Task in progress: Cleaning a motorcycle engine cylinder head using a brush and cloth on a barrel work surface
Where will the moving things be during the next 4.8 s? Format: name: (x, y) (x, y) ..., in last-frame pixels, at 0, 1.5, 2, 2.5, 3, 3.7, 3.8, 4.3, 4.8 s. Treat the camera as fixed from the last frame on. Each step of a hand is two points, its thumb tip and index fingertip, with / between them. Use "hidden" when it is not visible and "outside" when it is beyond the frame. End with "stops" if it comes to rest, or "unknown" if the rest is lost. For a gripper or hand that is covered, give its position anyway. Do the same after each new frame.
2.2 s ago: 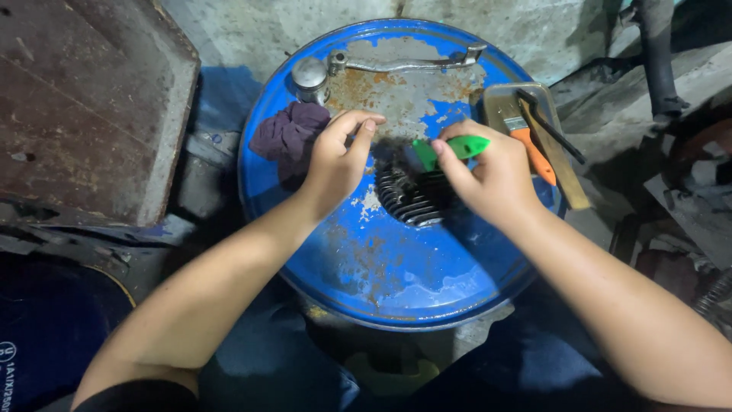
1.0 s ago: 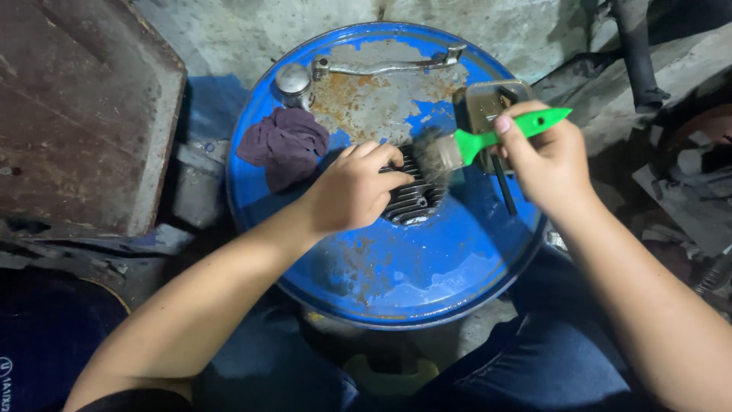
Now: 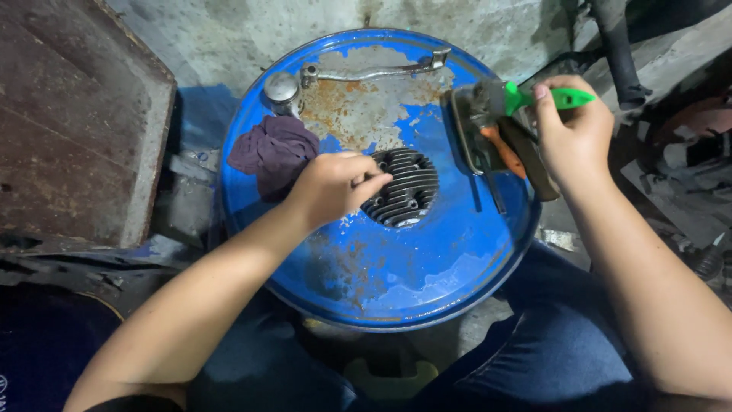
green-handled paintbrush: (528, 98) (489, 136) stops
purple cloth: (274, 152) (274, 152) (274, 152) (274, 152) (274, 152) (288, 152) (292, 151) (294, 152) (273, 140)
left hand: (387, 178)/(374, 184) (375, 169)/(385, 151) (376, 168)/(385, 153) (369, 167)/(380, 163) (355, 160)/(368, 152) (298, 157)/(295, 124) (296, 154)/(292, 141) (289, 144)/(288, 141) (239, 100)/(240, 99)
right hand: (542, 89)/(541, 92) (498, 156)/(498, 138) (497, 160)/(508, 146) (506, 131)/(515, 131) (496, 147)/(496, 133) (510, 143)/(509, 131) (510, 143)/(506, 132) (496, 153)/(496, 139) (494, 149)/(490, 136)

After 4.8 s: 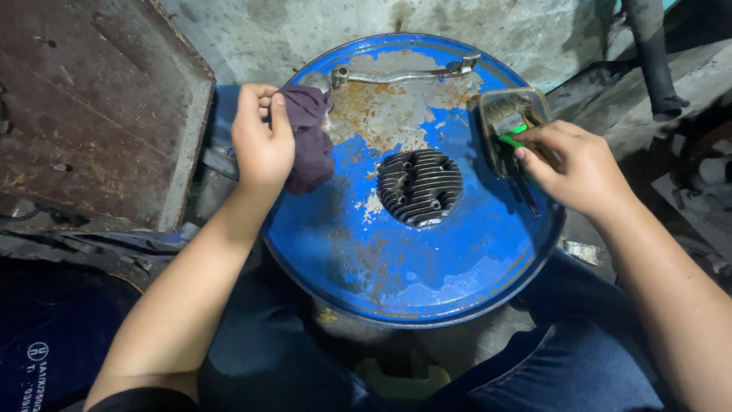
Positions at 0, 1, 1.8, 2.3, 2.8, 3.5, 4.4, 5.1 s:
purple cloth: (305, 135) (388, 90) (384, 83) (382, 80) (371, 98) (367, 107) (375, 111) (380, 115)
left hand: (275, 97)/(276, 96) (306, 78)/(310, 58) (390, 102)/(377, 27) (375, 105)/(363, 68) (351, 90)/(338, 57) (351, 108)/(343, 69) (365, 106)/(361, 80) (368, 118)/(367, 86)
right hand: (520, 153)/(517, 141) (475, 73)/(470, 75) unknown

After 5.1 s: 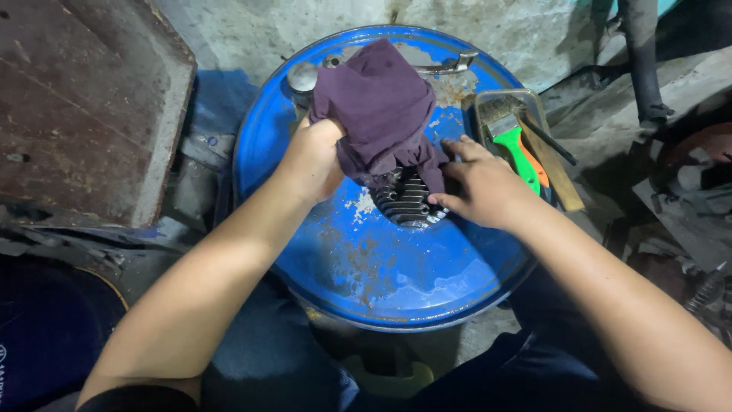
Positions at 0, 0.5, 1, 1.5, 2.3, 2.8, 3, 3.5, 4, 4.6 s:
purple cloth: (377, 112) (381, 111) (383, 114) (386, 114) (384, 117) (381, 116) (383, 116) (383, 115) (388, 114) (402, 105)
left hand: (365, 114)/(365, 80) (368, 120)/(369, 83) (373, 118)/(373, 87) (363, 126)/(366, 106) (377, 123)/(379, 101) (364, 122)/(368, 103) (373, 120)/(374, 99) (373, 122)/(373, 96) (381, 127)/(380, 94) (389, 101)/(381, 87)
right hand: (434, 200)/(445, 176) (429, 197)/(438, 171) (430, 197)/(439, 171) (431, 197)/(440, 172) (434, 196)/(443, 168) (433, 194)/(444, 167) (431, 194)/(439, 171) (432, 195)/(442, 169) (432, 194)/(444, 168) (487, 119)/(482, 126)

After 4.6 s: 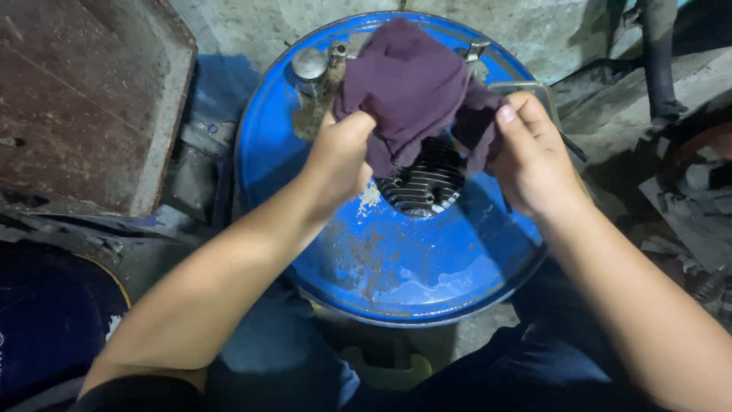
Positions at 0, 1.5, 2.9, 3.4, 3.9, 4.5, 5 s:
purple cloth: (409, 94) (425, 173) (414, 162) (410, 174) (467, 118) (434, 141) (422, 158)
left hand: (397, 90)/(388, 75) (392, 186)/(390, 158) (374, 147)/(394, 135) (366, 133)/(390, 119) (374, 133)/(397, 118) (377, 130)/(400, 118) (368, 129)/(392, 118)
right hand: (498, 111)/(493, 118) (425, 187)/(435, 137) (410, 163)/(417, 154) (403, 193)/(411, 164) (473, 108)/(475, 102) (424, 142)/(430, 133) (408, 181)/(410, 156)

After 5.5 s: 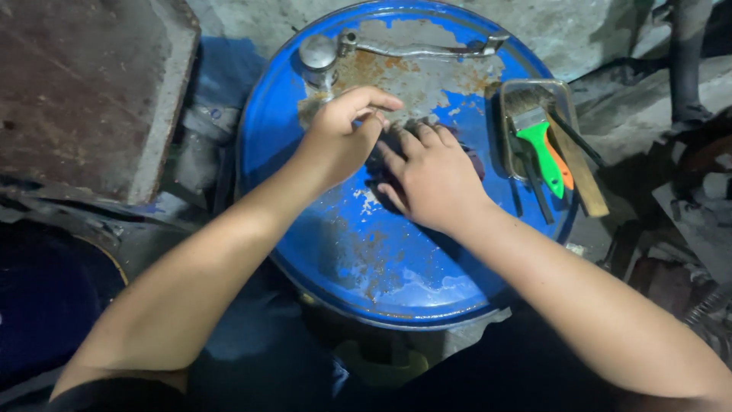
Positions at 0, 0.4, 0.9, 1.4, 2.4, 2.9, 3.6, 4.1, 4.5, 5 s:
purple cloth: (426, 160) (424, 155) (421, 163) (406, 110) (477, 141) (347, 123) (334, 120) (317, 115) stops
left hand: (376, 114)/(398, 104) (364, 107)/(388, 94) (345, 100)/(374, 85) (349, 99)/(379, 87) (460, 196)/(460, 84) (349, 144)/(360, 88) (342, 125)/(321, 62) (422, 216)/(438, 129) (432, 221)/(450, 127) (438, 214)/(453, 119)
right hand: (387, 184)/(386, 150) (385, 147)/(388, 143) (368, 187)/(386, 148) (428, 95)/(435, 114) (545, 91)/(478, 79) (492, 120)/(485, 101) (453, 183)/(459, 152) (452, 186)/(460, 154) (445, 188)/(453, 158) (451, 184)/(460, 150)

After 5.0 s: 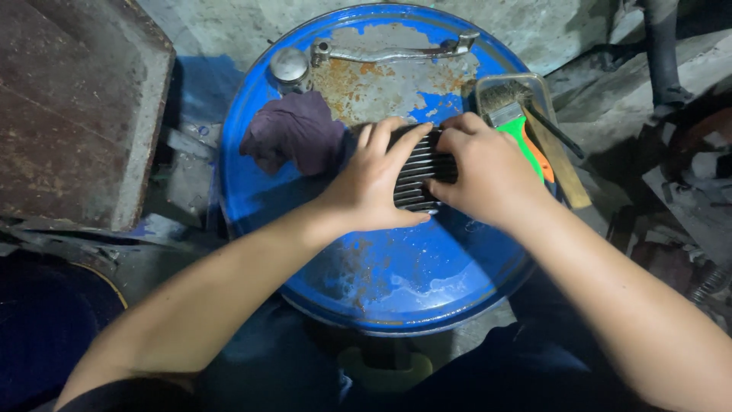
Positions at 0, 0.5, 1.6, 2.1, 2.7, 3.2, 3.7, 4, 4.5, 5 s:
finned engine cylinder head: (419, 169) (433, 194) (395, 189) (406, 167) (386, 170) (374, 171) (366, 165) (365, 162) (399, 185) (411, 214)
left hand: (421, 218)/(427, 124) (436, 214)/(435, 158) (363, 169)/(396, 154) (384, 160)/(401, 135) (364, 184)/(373, 144) (347, 184)/(364, 138) (331, 176)/(356, 153) (354, 186)/(354, 133) (409, 239)/(374, 143) (413, 284)/(400, 154)
right hand: (432, 188)/(439, 153) (481, 129)/(459, 123) (539, 161)/(537, 140) (518, 178)/(532, 156) (507, 187)/(528, 163) (516, 182)/(541, 170) (520, 170)/(544, 151) (511, 166)/(532, 149) (424, 269)/(440, 141) (418, 292)/(443, 164)

